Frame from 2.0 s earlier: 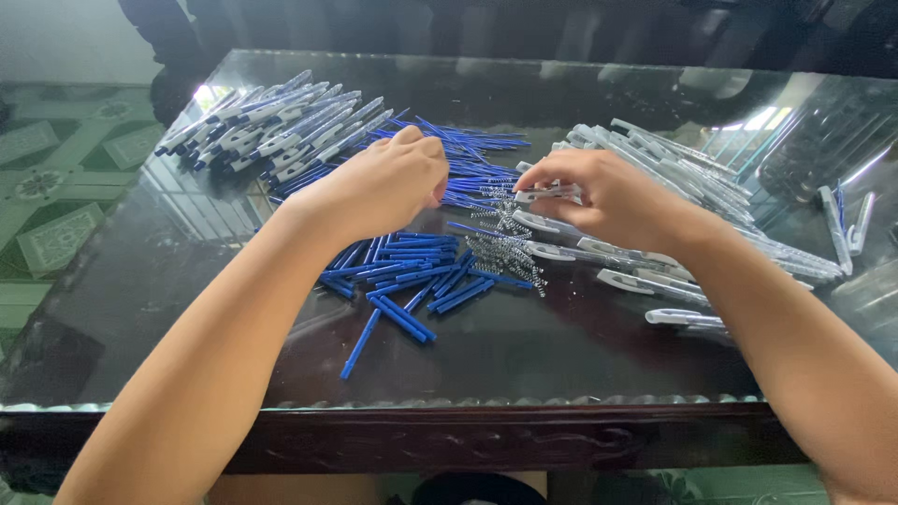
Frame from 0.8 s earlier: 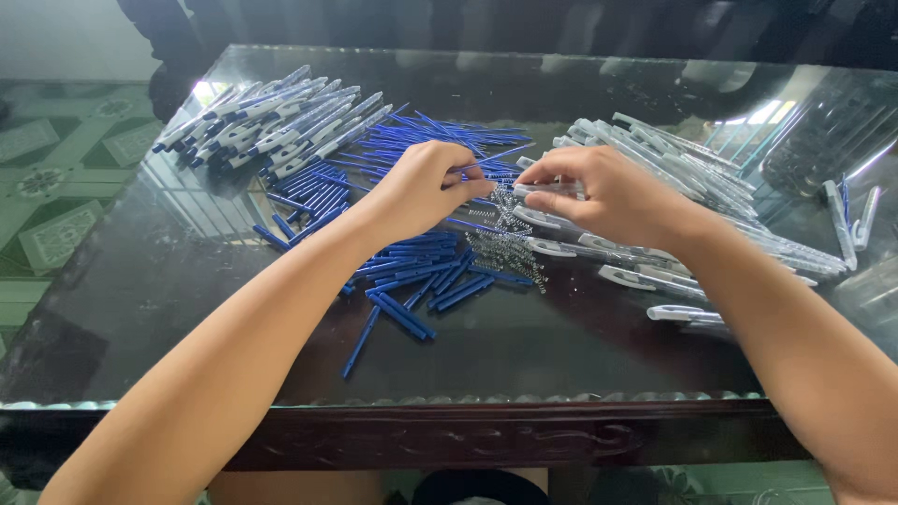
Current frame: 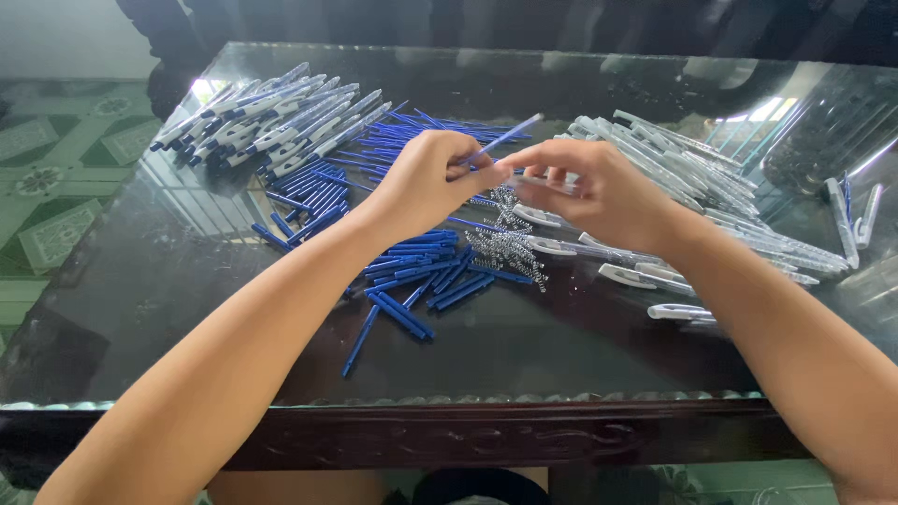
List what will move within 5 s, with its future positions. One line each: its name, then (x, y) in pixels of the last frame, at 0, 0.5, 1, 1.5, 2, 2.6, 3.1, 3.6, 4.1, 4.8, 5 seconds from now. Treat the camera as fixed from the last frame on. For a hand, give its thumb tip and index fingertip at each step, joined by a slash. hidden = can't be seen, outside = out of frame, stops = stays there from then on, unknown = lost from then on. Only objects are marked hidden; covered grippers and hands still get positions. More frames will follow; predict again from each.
clear pen barrel with white clip: (544, 184) (565, 157) (567, 157) (564, 159) (534, 187) (532, 202) (535, 192) (533, 189) (532, 188) (517, 185) (524, 178)
blue pen plunger: hidden hidden hidden hidden hidden hidden hidden (383, 179) (417, 171) (471, 177) (480, 173)
left hand: (501, 174)/(490, 181) (474, 131)/(475, 171) (474, 139)/(475, 178) (478, 148)/(471, 183) (489, 151)/(508, 140) (329, 198)/(320, 190) (370, 196)/(362, 189) (403, 202)/(398, 196) (447, 187)/(445, 197) (495, 193)/(488, 191) (481, 179)/(479, 192)
right hand: (517, 191)/(500, 169) (553, 149)/(530, 134) (549, 150)/(529, 133) (550, 152)/(529, 139) (519, 197)/(502, 183) (517, 208)/(494, 200) (518, 201)/(498, 189) (517, 201)/(496, 188) (515, 202)/(497, 171) (518, 183)/(505, 186) (518, 187)/(503, 174)

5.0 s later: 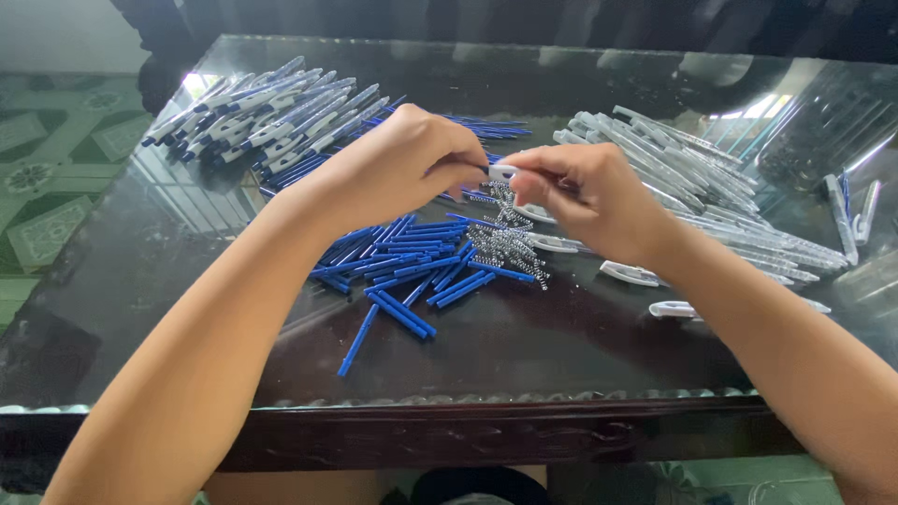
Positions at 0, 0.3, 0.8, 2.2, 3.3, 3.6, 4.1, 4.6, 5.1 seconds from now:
clear pen barrel with white clip: (522, 174) (521, 182) (520, 190) (216, 162) stops
clear pen barrel with white clip: hidden hidden hidden (542, 202) (532, 178) (547, 144) (533, 179) (531, 182) (547, 170)
thin blue ink refill: hidden hidden hidden hidden hidden hidden (444, 176) (514, 179) hidden
left hand: (478, 175)/(476, 188) (479, 181)/(472, 197) (480, 182)/(471, 226) (468, 213)/(470, 198) (503, 176)/(499, 172) (412, 186)/(411, 182) (418, 182)/(414, 175) (482, 178)/(474, 177) (456, 142)/(421, 157)
right hand: (516, 183)/(500, 170) (518, 197)/(499, 130) (518, 202)/(490, 132) (547, 209)/(544, 199) (545, 169)/(520, 186) (549, 146)/(521, 149) (529, 183)/(507, 179) (523, 189)/(499, 181) (536, 175)/(502, 169)

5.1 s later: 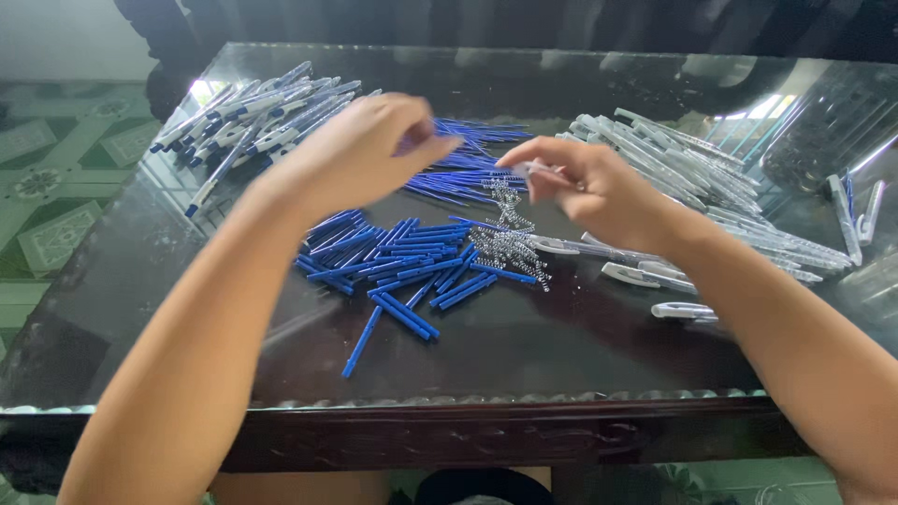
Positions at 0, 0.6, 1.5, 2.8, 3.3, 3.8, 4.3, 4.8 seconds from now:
clear pen barrel with white clip: (565, 247) (565, 247) (565, 247) (565, 247) (565, 247) (565, 247) (563, 230) (552, 201)
blue pen plunger: hidden hidden (395, 159) (494, 166) (481, 179) hidden hidden hidden
left hand: (455, 145)/(421, 160) (400, 235)/(396, 226) (421, 175)/(425, 172) (491, 172)/(473, 177) (496, 188)/(492, 192) (245, 87)/(230, 102) (409, 173)/(418, 166) (470, 222)/(467, 211)
right hand: (534, 178)/(501, 172) (546, 178)/(509, 169) (545, 167)/(511, 160) (527, 187)/(502, 157) (525, 199)/(497, 165) (561, 244)/(562, 223) (574, 235)/(560, 233) (568, 209)/(575, 215)

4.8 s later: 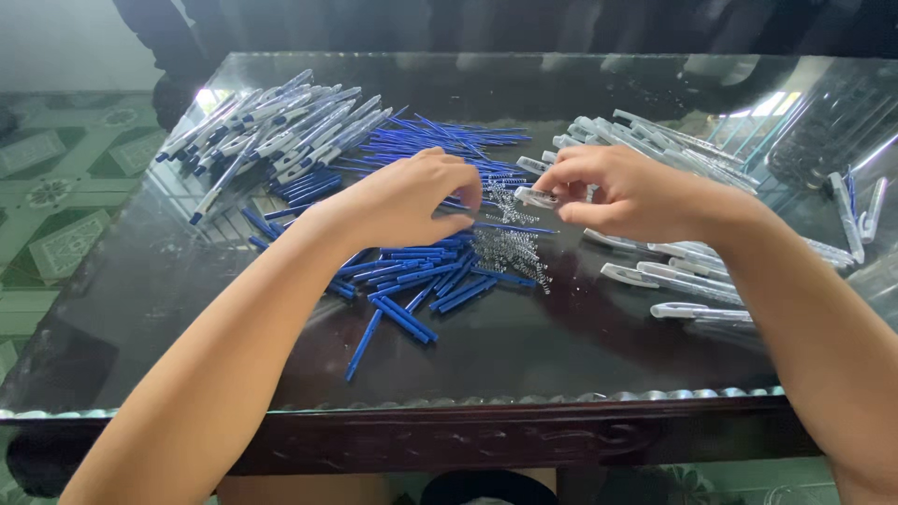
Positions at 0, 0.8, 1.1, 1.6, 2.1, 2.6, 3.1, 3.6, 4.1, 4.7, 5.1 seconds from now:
clear pen barrel with white clip: (547, 201) (544, 212) (543, 206) (537, 186) (535, 194) (532, 192) (541, 183) (550, 176) (559, 159) stops
thin blue ink refill: hidden hidden hidden hidden (483, 186) (505, 188) hidden hidden hidden hidden hidden
left hand: (467, 222)/(464, 212) (494, 212)/(491, 208) (506, 205)/(503, 200) (428, 208)/(427, 199) (441, 188)/(455, 185) (475, 188)/(477, 187) (402, 215)/(381, 207) (413, 227)/(408, 227) (401, 166)/(408, 159) (410, 164)/(416, 164) (411, 159)/(417, 157)
right hand: (563, 208)/(570, 214) (558, 220)/(551, 227) (542, 217)/(539, 220) (544, 192)/(504, 170) (546, 203)/(506, 193) (535, 203)/(503, 190) (547, 193)/(503, 180) (559, 181)/(513, 170) (568, 168)/(523, 153) stops

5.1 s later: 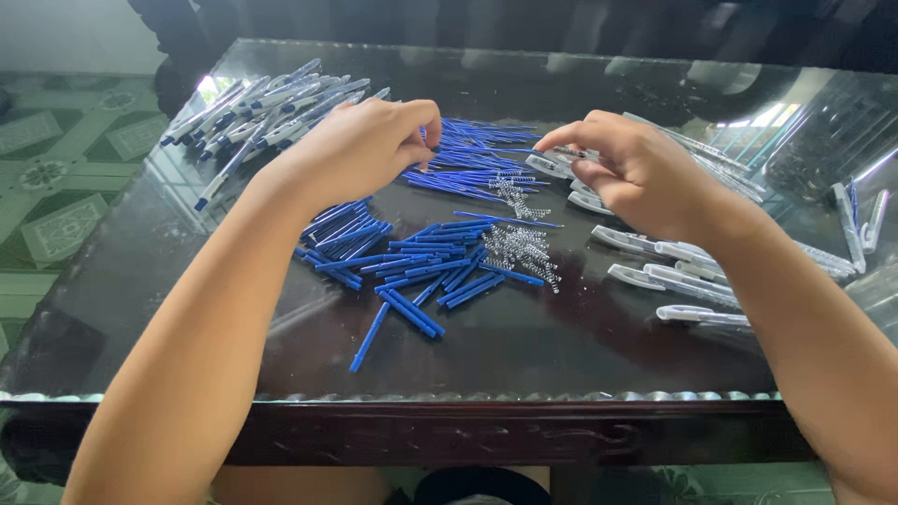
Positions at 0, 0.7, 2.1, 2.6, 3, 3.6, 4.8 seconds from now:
clear pen barrel with white clip: (574, 156) (538, 162) (293, 67) hidden hidden hidden hidden
clear pen barrel with white clip: (627, 240) (627, 240) (627, 240) (616, 232) (566, 223) (558, 199) (559, 183)
blue pen plunger: (424, 142) (486, 154) hidden hidden hidden hidden hidden
left hand: (424, 153)/(431, 152) (510, 159)/(524, 157) (258, 65)/(243, 89) (401, 144)/(410, 123) (489, 199)/(487, 217) (515, 181)/(525, 175) (506, 184)/(513, 185)
right hand: (584, 164)/(540, 148) (551, 168)/(532, 152) (593, 204)/(587, 200) (615, 237)/(621, 233) (565, 237)/(568, 231) (566, 206)/(566, 213) (545, 194)/(569, 207)

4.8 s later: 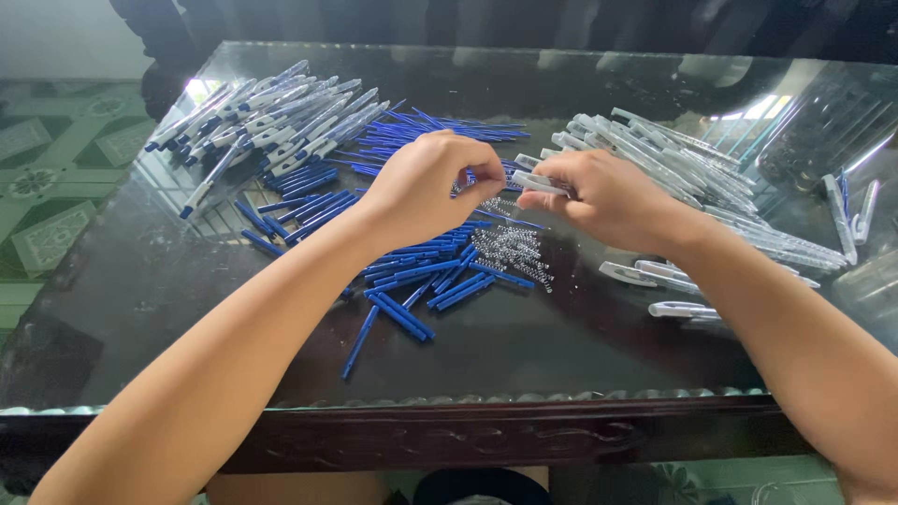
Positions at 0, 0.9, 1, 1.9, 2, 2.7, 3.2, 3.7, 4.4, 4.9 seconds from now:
clear pen barrel with white clip: (544, 184) (530, 168) (551, 146) (546, 177) (547, 180) (544, 187) (537, 189) (540, 185) (549, 182) (547, 188)
thin blue ink refill: hidden hidden hidden hidden hidden (463, 173) (486, 185) (481, 177) hidden hidden
small metal spring: (502, 182) (508, 158) hidden hidden hidden hidden hidden hidden hidden hidden
left hand: (492, 186)/(499, 186) (492, 157)/(498, 170) (440, 158)/(437, 155) (398, 192)/(400, 188) (392, 193)/(394, 192) (433, 166)/(427, 170) (463, 184)/(454, 186) (448, 168)/(446, 173) (399, 234)/(383, 227) (407, 204)/(410, 205)
right hand: (532, 195)/(557, 208) (530, 173)/(521, 177) (543, 163)/(519, 140) (531, 194)/(516, 179) (532, 196)/(519, 181) (528, 195)/(511, 184) (523, 206)/(501, 188) (526, 201)/(501, 181) (539, 192)/(516, 183) (533, 198)/(512, 188)

